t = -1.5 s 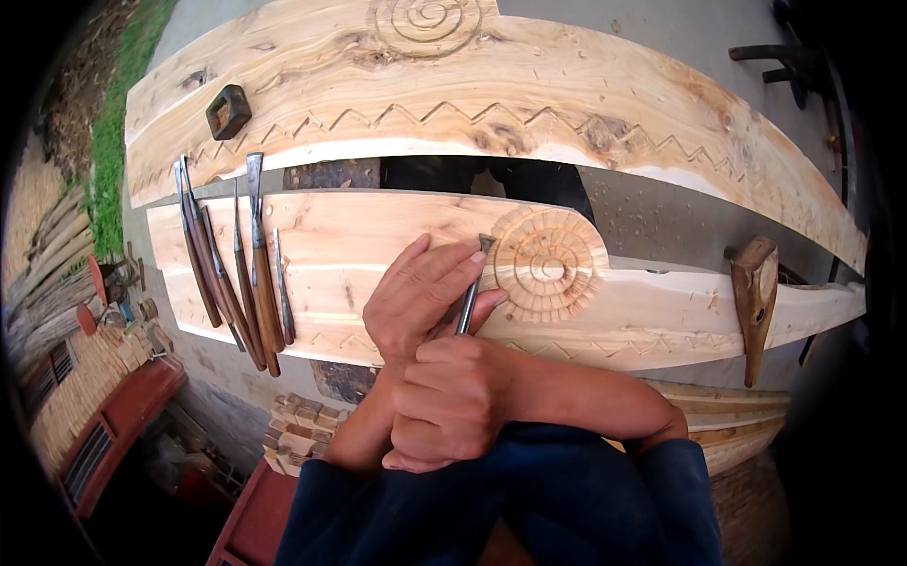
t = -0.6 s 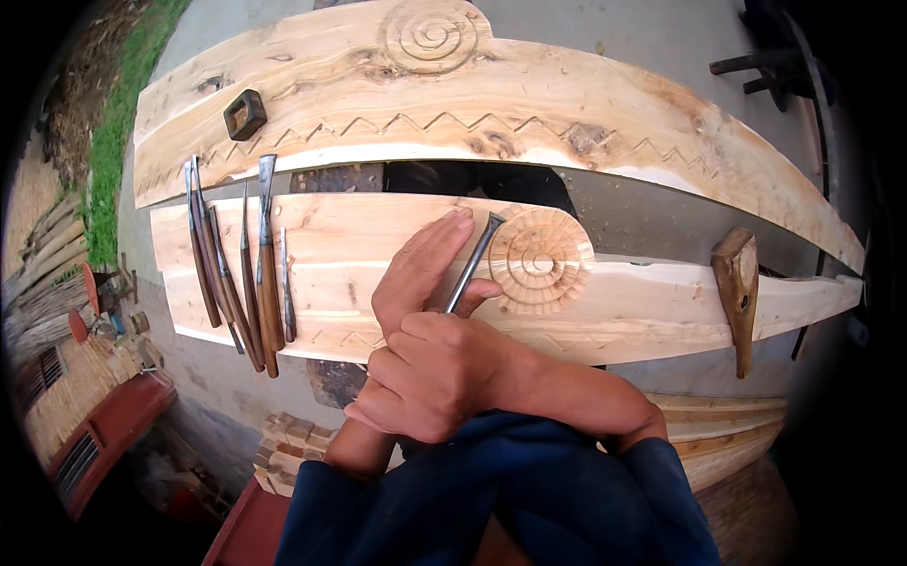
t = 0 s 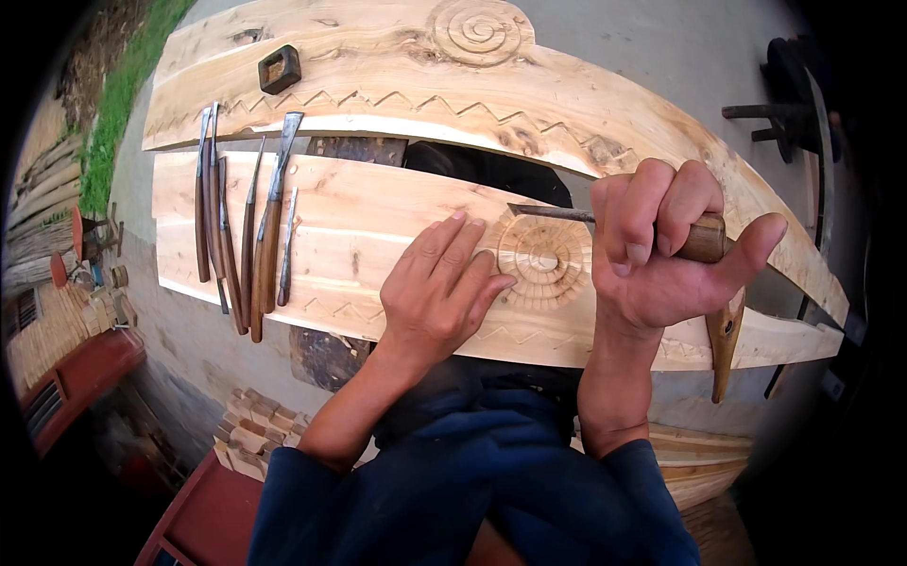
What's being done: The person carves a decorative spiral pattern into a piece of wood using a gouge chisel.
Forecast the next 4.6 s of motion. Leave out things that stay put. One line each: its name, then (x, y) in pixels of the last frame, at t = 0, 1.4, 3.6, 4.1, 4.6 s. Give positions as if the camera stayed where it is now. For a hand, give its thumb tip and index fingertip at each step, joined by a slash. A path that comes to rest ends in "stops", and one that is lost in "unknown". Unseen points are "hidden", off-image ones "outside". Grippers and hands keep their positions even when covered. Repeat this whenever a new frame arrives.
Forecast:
wooden-handled gouge chisel: (618, 224) (596, 214) (593, 206) (580, 186) (632, 252)
left hand: (502, 278)/(487, 252) (519, 299)/(508, 266) (523, 312)/(510, 283) (520, 319)/(501, 305) (509, 337)/(486, 327)
right hand: (789, 233)/(678, 252) (752, 174)/(662, 228) (735, 152)/(656, 214) (682, 104)/(617, 194) (777, 237)/(688, 287)

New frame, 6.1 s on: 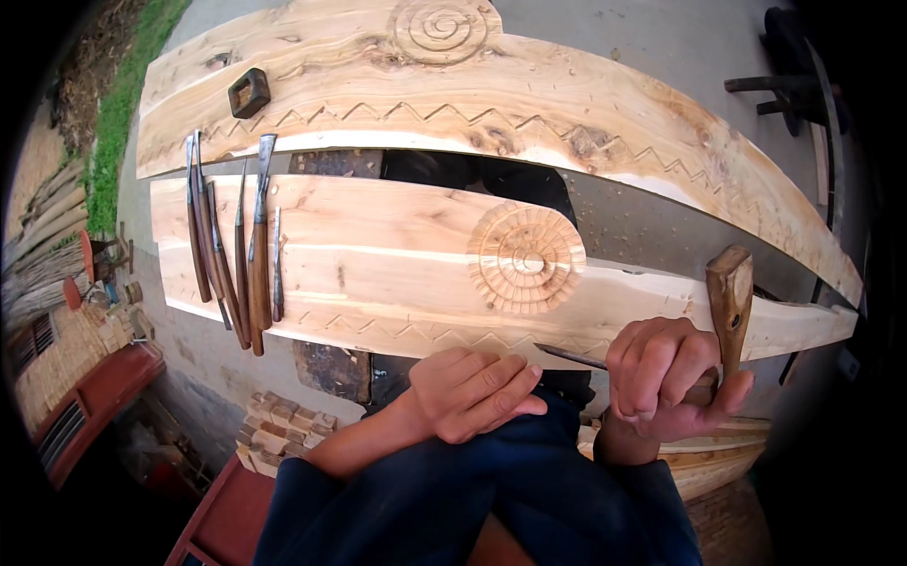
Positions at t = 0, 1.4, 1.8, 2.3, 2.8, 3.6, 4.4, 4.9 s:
wooden-handled gouge chisel: (624, 371) (457, 318) (455, 314) (460, 311) (460, 310) (459, 308) (493, 352) (624, 366)
left hand: (541, 401)/(537, 367) (500, 289)/(487, 252) (490, 288)/(488, 250) (487, 294)/(488, 253) (488, 300)/(484, 253) (488, 296)/(490, 255) (497, 293)/(488, 255) (498, 321)/(475, 308)
right hand: (773, 376)/(677, 407) (364, 436)/(416, 396) (360, 422)/(415, 385) (357, 425)/(416, 381) (358, 423)/(413, 379) (362, 419)/(411, 374) (377, 413)/(439, 405) (567, 344)/(591, 368)

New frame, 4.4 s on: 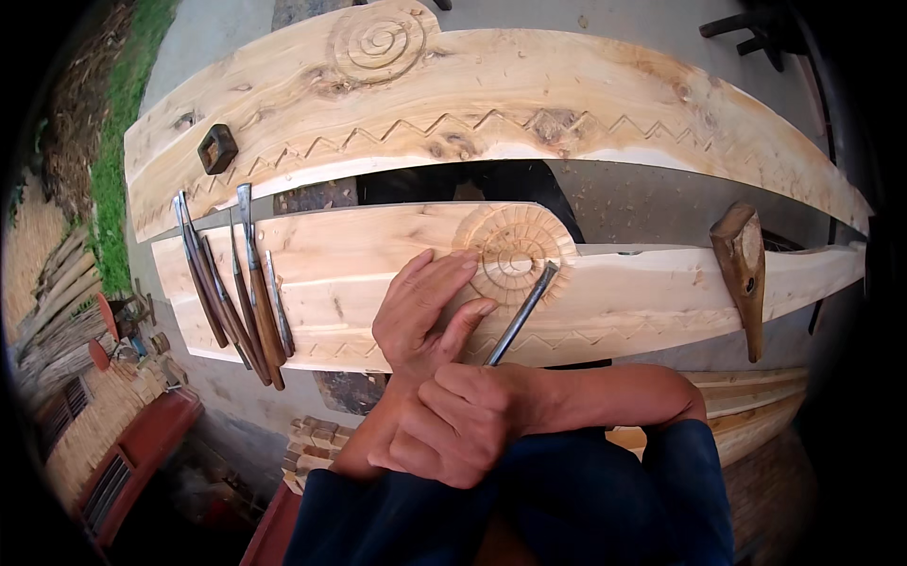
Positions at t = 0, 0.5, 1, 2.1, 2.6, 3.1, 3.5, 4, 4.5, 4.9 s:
wooden-handled gouge chisel: (492, 361) (637, 351) (638, 341) (139, 259) (176, 157) (253, 164) (621, 345) (625, 253) (620, 230) (616, 227)
left hand: (491, 298)/(475, 262) (492, 329)/(471, 317) (491, 315)/(480, 308) (158, 227)/(171, 209) (194, 143)/(205, 138) (278, 182)/(278, 175) (564, 286)/(560, 279) (562, 255)/(572, 217) (557, 251)/(556, 200) (556, 251)/(555, 200)
right hand: (386, 434)/(444, 420) (576, 336)/(604, 357) (575, 317)/(598, 342) (542, 435)/(567, 388) (528, 398)/(549, 360) (530, 403)/(584, 344) (630, 500)/(648, 348) (793, 322)/(674, 275) (812, 251)/(689, 258) (810, 243)/(682, 255)

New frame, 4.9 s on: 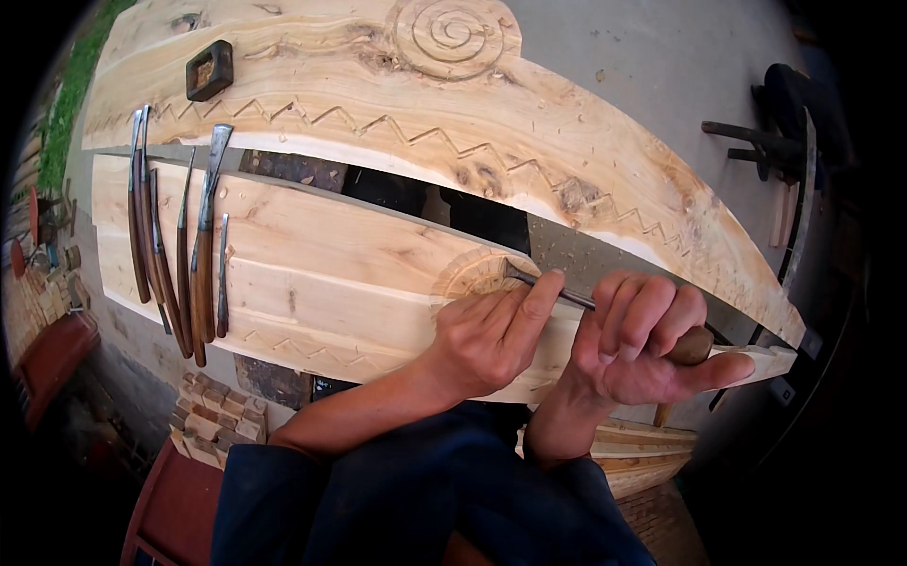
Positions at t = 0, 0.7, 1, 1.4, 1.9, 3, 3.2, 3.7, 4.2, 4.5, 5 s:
wooden-handled gouge chisel: (605, 311) (606, 306) (607, 302) (604, 290) (439, 316) (423, 316) (416, 313) (437, 331) (427, 329) (429, 327) (427, 315)
left hand: (529, 303)/(552, 262) (531, 296)/(552, 263) (533, 297)/(553, 262) (528, 295)/(545, 257) (483, 341)/(488, 256) (250, 401)/(383, 233) (267, 394)/(390, 234) (371, 365)/(437, 241) (433, 341)/(454, 245) (450, 328)/(461, 253) (475, 296)/(479, 265)
right hand: (755, 379)/(656, 356) (748, 362)/(663, 340) (749, 355)/(665, 337) (755, 334)/(658, 320) (280, 454)/(355, 358) (269, 430)/(333, 349) (263, 417)/(306, 320) (259, 429)/(329, 371) (272, 442)/(335, 370) (270, 427)/(336, 353) (255, 394)/(330, 324)

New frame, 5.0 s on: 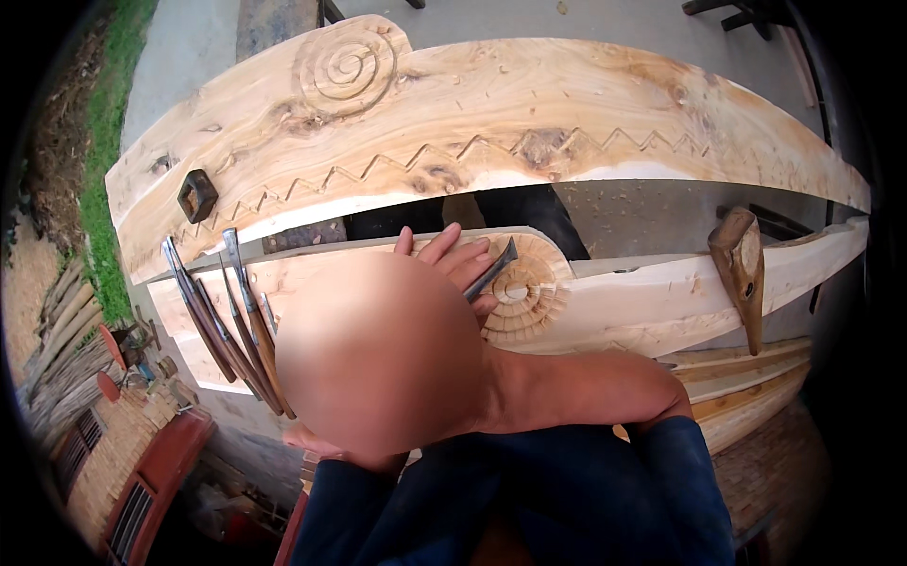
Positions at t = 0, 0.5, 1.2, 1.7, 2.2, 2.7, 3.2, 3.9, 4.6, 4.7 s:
wooden-handled gouge chisel: (442, 320) (440, 307) (428, 301) (450, 287) (631, 301) (628, 277) (626, 263) (642, 314) (427, 306) (427, 305)
left hand: (494, 286)/(491, 254) (490, 284)/(494, 256) (509, 273)/(485, 251) (517, 264)/(497, 242) (561, 278)/(579, 241) (559, 263)/(567, 232) (562, 261)/(569, 222) (576, 291)/(586, 259) (474, 285)/(473, 258) (476, 282)/(475, 256)
right hand: (305, 422)/(356, 352) (310, 408)/(363, 340) (289, 392)/(353, 332) (292, 398)/(372, 340) (798, 363)/(704, 358) (798, 300)/(706, 323) (783, 270)/(704, 303) (790, 441)/(707, 345) (282, 377)/(333, 338) (283, 376)/(334, 335)

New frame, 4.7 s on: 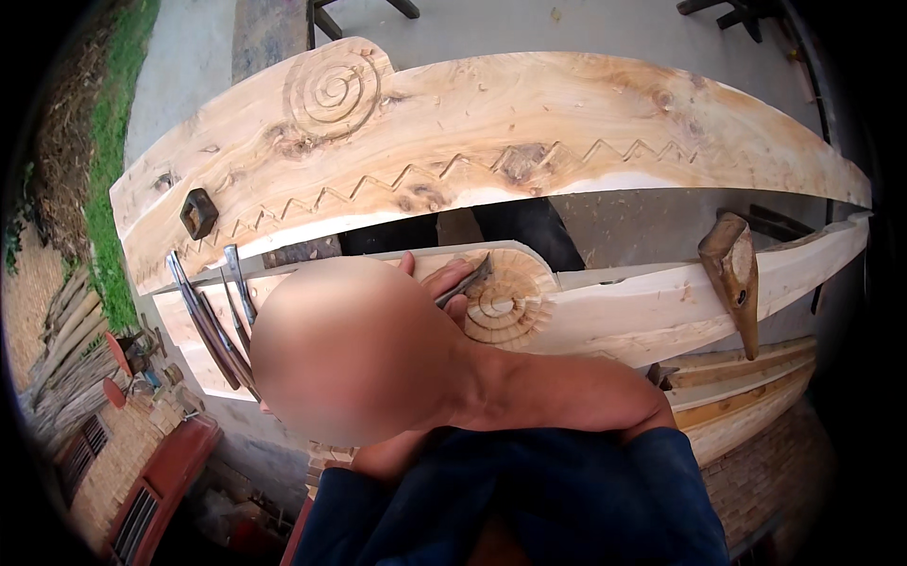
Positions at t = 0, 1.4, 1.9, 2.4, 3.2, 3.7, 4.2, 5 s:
wooden-handled gouge chisel: (411, 320) (410, 284) (425, 300) (427, 308) (422, 287) (416, 273) (482, 356) (601, 307)
left hand: (461, 295)/(459, 270) (481, 262)/(470, 251) (483, 277)/(468, 267) (487, 275)/(469, 262) (487, 278)/(474, 236) (474, 254)/(474, 245) (492, 272)/(487, 251) (545, 281)/(556, 258)
right hand: (277, 388)/(323, 350) (274, 325)/(317, 289) (290, 345)/(334, 332) (291, 372)/(339, 338) (277, 353)/(335, 310) (277, 300)/(322, 276) (359, 459)/(416, 383) (766, 385)/(659, 370)

